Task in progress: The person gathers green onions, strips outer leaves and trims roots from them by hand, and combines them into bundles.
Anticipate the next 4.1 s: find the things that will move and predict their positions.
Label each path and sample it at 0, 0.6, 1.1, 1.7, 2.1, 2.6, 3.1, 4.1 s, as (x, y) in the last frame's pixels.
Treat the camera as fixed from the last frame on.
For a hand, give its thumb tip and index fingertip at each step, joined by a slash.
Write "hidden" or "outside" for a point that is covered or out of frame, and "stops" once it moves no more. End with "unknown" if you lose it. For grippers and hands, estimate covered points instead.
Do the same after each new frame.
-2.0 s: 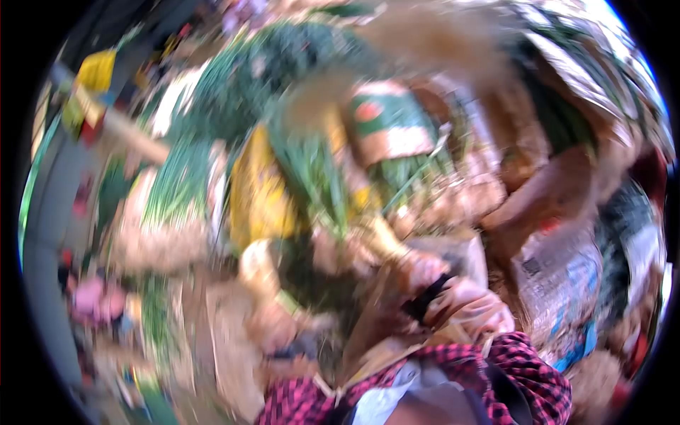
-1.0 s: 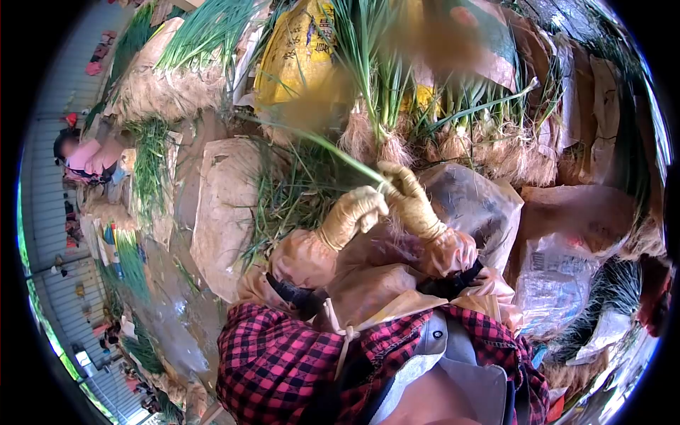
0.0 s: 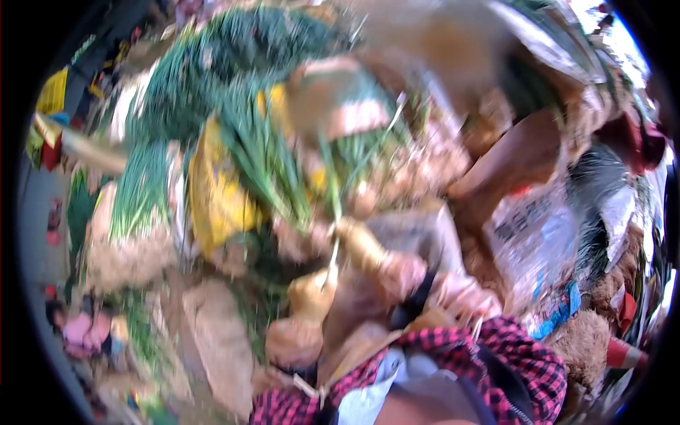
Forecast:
bunch of peeled green onions: (334, 197) (333, 196) (320, 193) (316, 195) (310, 200) (307, 189) (318, 194) (334, 191)
left hand: (334, 268)/(327, 279) (346, 258)/(343, 254) (301, 219)/(284, 220) (290, 236)/(293, 232) (335, 259)/(330, 256) (249, 240)/(237, 231) (323, 243)/(318, 244) (307, 239)/(313, 241)
right hand: (333, 224)/(329, 228) (336, 215)/(328, 223) (325, 239)/(325, 239) (320, 250)/(321, 247) (332, 239)/(328, 243) (324, 248)/(327, 245) (322, 251)/(324, 241) (331, 234)/(330, 240)

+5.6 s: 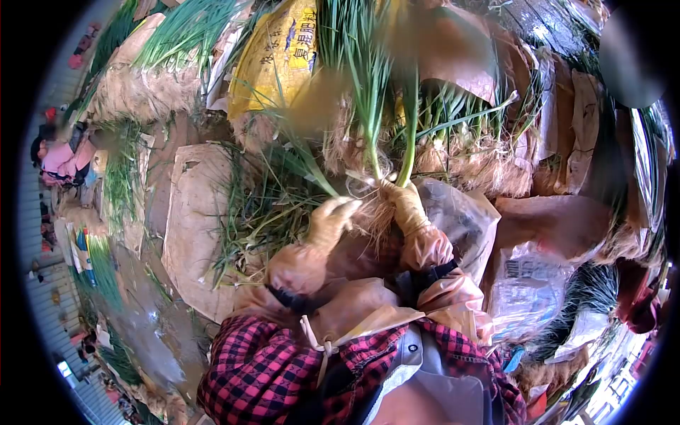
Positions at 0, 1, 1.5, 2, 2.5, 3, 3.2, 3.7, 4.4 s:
bunch of peeled green onions: (410, 138) (402, 115) (412, 116) (425, 120) (413, 139) (410, 138) (411, 135) (420, 118) (425, 117)
left hand: (354, 202)/(356, 200) (382, 134)/(373, 126) (302, 159)/(288, 151) (380, 131)/(365, 124) (366, 137)/(376, 139) (333, 161)/(338, 156) (304, 198)/(295, 191) (386, 167)/(389, 170) (310, 179)/(308, 170)
right hand: (383, 177)/(384, 177) (375, 191)/(384, 173) (382, 179)/(387, 174) (389, 187)/(386, 175) (386, 188)/(383, 184) (383, 179)/(385, 174) (384, 180)/(383, 175) stops

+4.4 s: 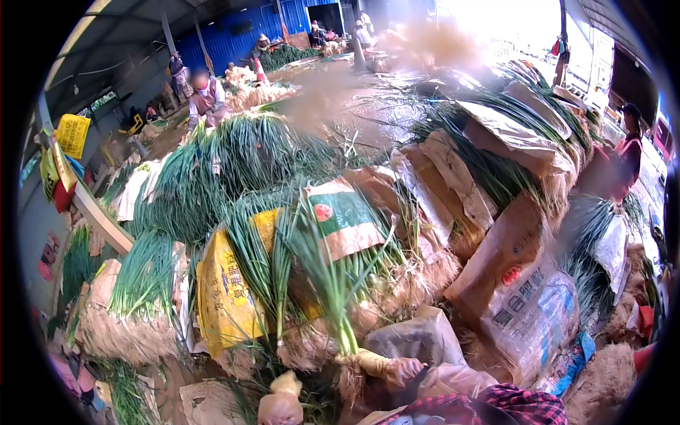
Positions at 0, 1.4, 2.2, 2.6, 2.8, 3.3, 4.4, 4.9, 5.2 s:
bunch of peeled green onions: (334, 297) (341, 316) (334, 316) (341, 313) (342, 313) (336, 317) (331, 323) (327, 317) (331, 313)
left hand: (294, 378)/(289, 373) (311, 380)/(313, 378) (305, 327)/(308, 329) (295, 327)/(305, 333) (315, 344)/(321, 345) (311, 402)/(295, 394) (309, 349)/(307, 346) (296, 332)/(296, 338) (290, 344)/(298, 345)

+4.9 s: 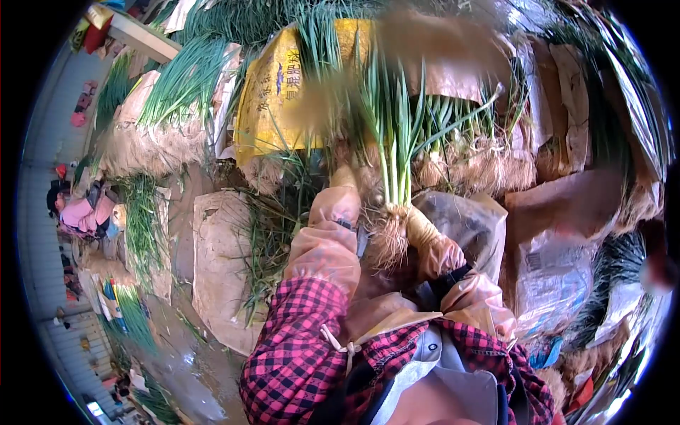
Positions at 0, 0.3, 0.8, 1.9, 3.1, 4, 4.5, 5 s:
bunch of peeled green onions: (395, 154) (401, 151) (400, 161) (399, 160) (400, 146) (394, 156) (395, 160) (402, 135)
clump of unpeeled green onions: (324, 80) (324, 80) (324, 80) (324, 80) (321, 112) (331, 97) stops
left hand: (344, 157)/(341, 163) (336, 171)/(345, 175) (345, 176)/(342, 168) (332, 185)/(334, 188) (323, 166)/(327, 163) (372, 204)/(369, 194) (340, 210)/(335, 211) (376, 184)/(366, 181)
right hand: (387, 205)/(382, 201) (387, 204)/(381, 195) (383, 207)/(379, 203) (384, 207)/(383, 201) (388, 207)/(382, 201) (382, 218)/(377, 214) (385, 214)/(378, 207) (386, 205)/(381, 199)

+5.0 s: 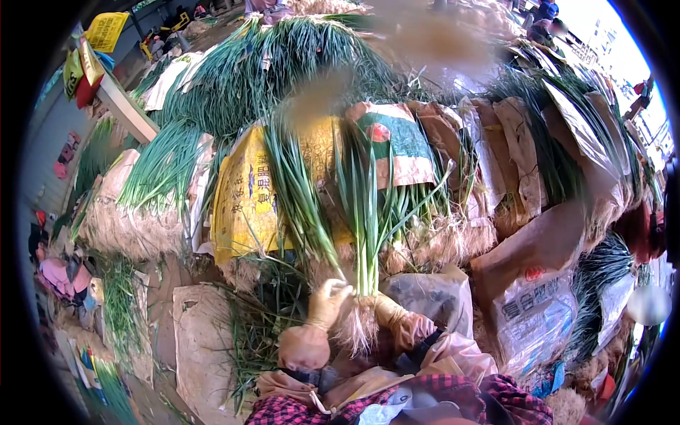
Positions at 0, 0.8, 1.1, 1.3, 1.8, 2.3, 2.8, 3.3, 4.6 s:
bunch of peeled green onions: (364, 234) (368, 252) (367, 252) (365, 250) (365, 248) (364, 237) (405, 256) (413, 257) (377, 228)
left hand: (346, 280)/(337, 278) (277, 290)/(287, 293) (321, 270)/(314, 270) (354, 271)/(345, 269) (346, 279)/(341, 278) (350, 313)/(348, 309) (346, 295)/(344, 296) (348, 280)/(347, 284) (328, 321)/(331, 328)
right hand: (357, 297)/(352, 292) (361, 293)/(357, 287) (361, 298)/(355, 292) (361, 301)/(359, 301) (363, 299)/(359, 296) (362, 311)/(363, 312) (390, 336)/(390, 336) (382, 325)/(382, 324) (387, 295)/(371, 289)

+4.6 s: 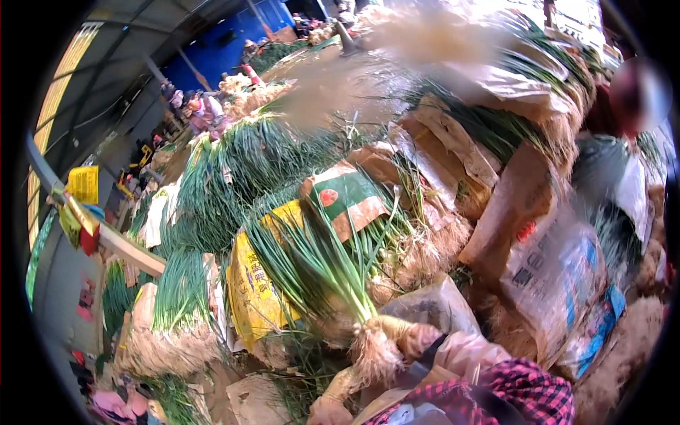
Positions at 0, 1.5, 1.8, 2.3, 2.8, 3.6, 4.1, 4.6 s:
bunch of peeled green onions: (340, 274) (528, 273) (527, 271) (520, 272) stops
clump of unpeeled green onions: (285, 274) (285, 274) (285, 274) (285, 274) (285, 274) (301, 298) (309, 304) (313, 308)
left hand: (337, 361)/(343, 365) (359, 359)/(361, 364) (352, 369)/(353, 373) (355, 379)/(352, 377) (327, 319)/(308, 327) (307, 340)/(310, 336) (322, 333)/(324, 334) (319, 330)/(316, 335)
right hand: (365, 322)/(355, 322) (507, 296)/(511, 295) (504, 295)/(511, 296) (514, 317)/(515, 315) (440, 269)/(437, 259) (316, 331)/(316, 335) (327, 338)/(323, 339) (334, 343)/(335, 336)

